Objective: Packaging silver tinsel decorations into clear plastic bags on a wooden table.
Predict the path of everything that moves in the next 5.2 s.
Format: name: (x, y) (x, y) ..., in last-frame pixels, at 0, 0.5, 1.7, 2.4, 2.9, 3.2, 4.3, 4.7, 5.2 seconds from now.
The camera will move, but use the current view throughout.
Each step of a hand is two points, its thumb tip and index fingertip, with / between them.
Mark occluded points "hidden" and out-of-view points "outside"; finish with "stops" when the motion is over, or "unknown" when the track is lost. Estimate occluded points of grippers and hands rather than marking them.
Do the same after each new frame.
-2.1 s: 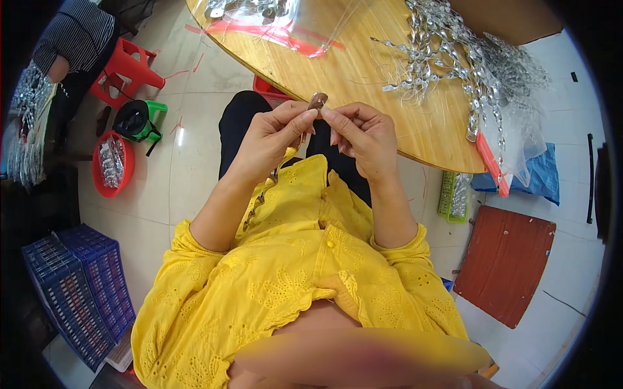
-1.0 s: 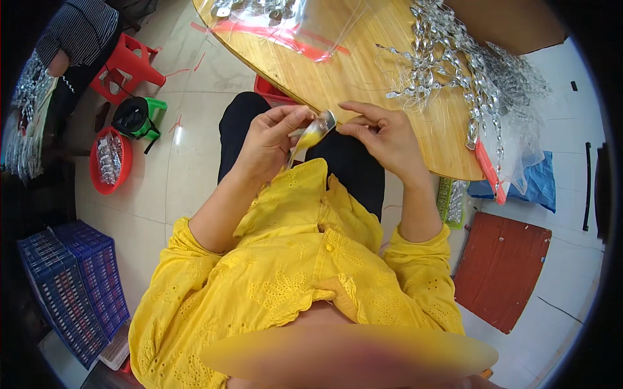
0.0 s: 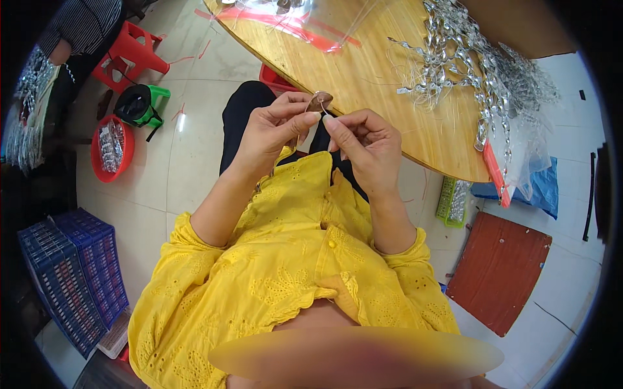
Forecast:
twisted silver spiral strip: (282, 156) (281, 157) (273, 165) (281, 162) (290, 145) (277, 129) (275, 136) (274, 133) (292, 130)
thin clear string: (323, 107) (316, 105) (318, 107) (302, 132) (330, 127) (354, 64) (371, 42) (378, 37) (380, 30)
left hand: (312, 116)/(321, 106) (317, 119)/(324, 111) (308, 120)/(317, 110) (302, 113)/(322, 124) (307, 104)/(317, 105) (328, 47)/(332, 55) (360, 35)/(357, 43) (361, 34)/(361, 41) (381, 40)/(382, 45)

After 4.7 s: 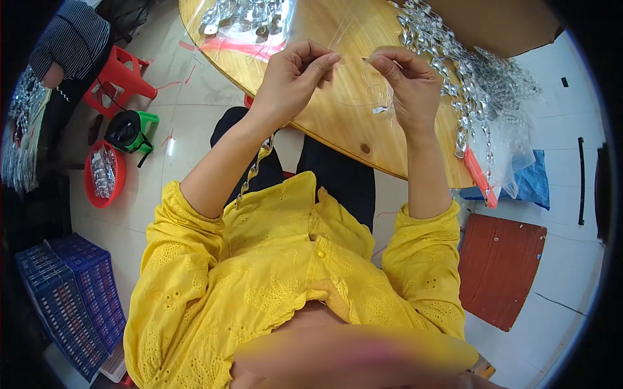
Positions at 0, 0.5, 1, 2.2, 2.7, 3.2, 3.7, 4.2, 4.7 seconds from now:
twisted silver spiral strip: (260, 159) (276, 155) (269, 150) (252, 159) (237, 177) (183, 154) (107, 119) (423, 46) (407, 74)
thin clear string: (351, 59) (353, 53) (336, 73) (328, 128) (332, 120) (289, 133) (312, 148) (335, 164) (341, 163)
left hand: (335, 58)/(336, 64) (354, 62)/(356, 66) (325, 79)/(332, 62) (327, 127)/(324, 142) (303, 122)/(307, 133) (229, 144)/(234, 153) (222, 162)/(242, 151) (317, 162)/(354, 130) (213, 0)/(208, 4)
right hand: (375, 63)/(375, 54) (365, 51)/(368, 41) (353, 88)/(377, 81) (341, 126)/(329, 118) (360, 108)/(357, 93) (379, 132)/(379, 128) (398, 107)/(398, 109) (381, 113)/(365, 119) (372, 128)/(361, 134)

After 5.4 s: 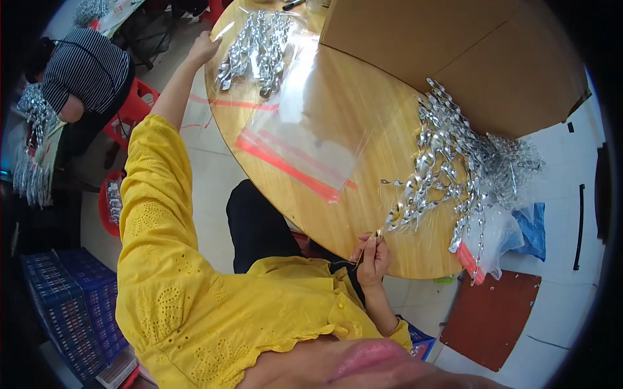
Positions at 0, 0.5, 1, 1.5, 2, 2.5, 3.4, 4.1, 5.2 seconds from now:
twisted silver spiral strip: (417, 181) (337, 106) (300, 94) stops
twisted silver spiral strip: hidden hidden hidden hidden hidden hidden (403, 160) (394, 150) (307, 210)
thin clear string: hidden hidden hidden hidden hidden hidden (421, 233) (421, 238) (407, 203)
left hand: (222, 40)/(213, 37) (315, 205)/(321, 176) (314, 243)/(326, 229) (323, 258)/(331, 244) (344, 227)/(353, 212) (360, 200)/(369, 184) (400, 126)/(396, 119) (390, 76)/(395, 84) (331, 196)/(336, 199)
right hand: (372, 240)/(362, 240) (331, 118)/(330, 126) (401, 268)/(403, 257) (399, 243)/(406, 235) (408, 238)/(410, 233) (522, 216)/(522, 203) (428, 237)/(429, 230) (429, 234)/(430, 232) (412, 208)/(412, 205)

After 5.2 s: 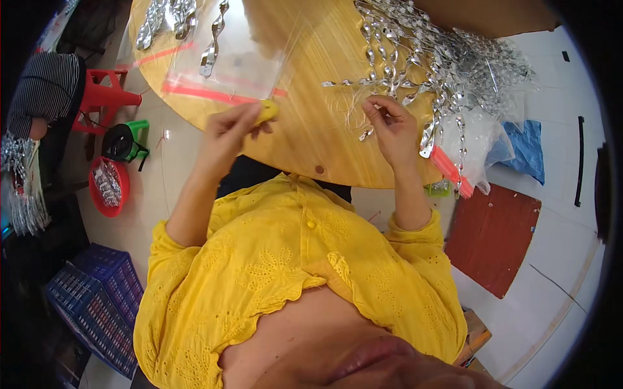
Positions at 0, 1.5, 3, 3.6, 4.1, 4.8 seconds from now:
twisted silver spiral strip: (243, 131) (269, 164) (256, 152) (263, 148) (259, 150) (270, 136)
thin clear string: (358, 105) (303, 110) (325, 64) (322, 46) (333, 35) (340, 34)
left hand: (256, 110)/(269, 113) (291, 106)/(305, 114) (289, 51)/(291, 59) (318, 33)/(323, 42) (319, 29)/(325, 38) (323, 42)/(334, 44)
right hand: (364, 110)/(366, 106) (312, 115)/(315, 110) (375, 60)/(373, 55) (343, 46)/(343, 39) (352, 42)/(350, 30) (353, 24)/(367, 5)

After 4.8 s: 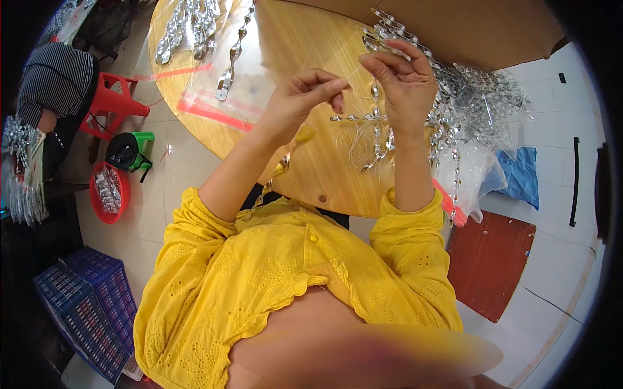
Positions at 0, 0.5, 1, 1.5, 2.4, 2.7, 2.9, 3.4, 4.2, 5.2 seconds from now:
twisted silver spiral strip: (282, 165) (277, 167) (285, 168) (271, 162) (231, 199) (221, 216) (229, 154) (255, 56) (234, 65) (230, 64)
thin clear string: (354, 74) (333, 85) (332, 97) (332, 111) (309, 134) (307, 146) (319, 171) (284, 143) (252, 118) (252, 118)
left hand: (338, 82)/(347, 82) (324, 100)/(337, 84) (328, 102)/(340, 102) (330, 111)/(333, 122) (263, 147)/(270, 157) (254, 172)/(264, 184) (278, 204)/(286, 204) (281, 135)/(295, 130) (215, 118)/(237, 110) (399, 152)/(411, 141)
right hand: (367, 65)/(381, 46) (340, 105)/(359, 94) (343, 109)/(330, 94) (341, 112)/(332, 105) (388, 117)/(384, 110) (418, 100)/(417, 93) (398, 122)/(394, 116) (394, 153)/(389, 146) (389, 134)/(392, 127) (525, 252)/(524, 239)

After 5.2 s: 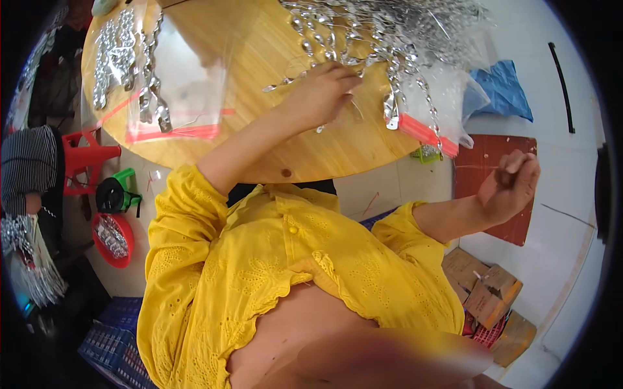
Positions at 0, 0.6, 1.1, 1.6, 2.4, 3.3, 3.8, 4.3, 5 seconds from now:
twisted silver spiral strip: hidden (393, 80) (386, 54) (193, 121) (234, 164) (235, 166) (226, 163) (215, 159) (218, 162)
thin clear string: hidden hidden hidden hidden (246, 106) (240, 117) (252, 61) (270, 48) (285, 40)
left hand: (351, 98)/(360, 82) (377, 101)/(394, 98) (341, 11)/outside (168, 48)/(193, 29) (233, 111)/(248, 102) (224, 103)/(240, 99) (241, 58)/(245, 64) (236, 54)/(245, 59) (275, 48)/(280, 57)
right hand: (533, 170)/(527, 155) (469, 150)/(466, 143) (416, 104)/(411, 103) (394, 96)/(389, 92) (258, 114)/(258, 113) (258, 112)/(256, 77) (270, 63)/(272, 59) (297, 45)/(299, 32) (301, 42)/(299, 30)

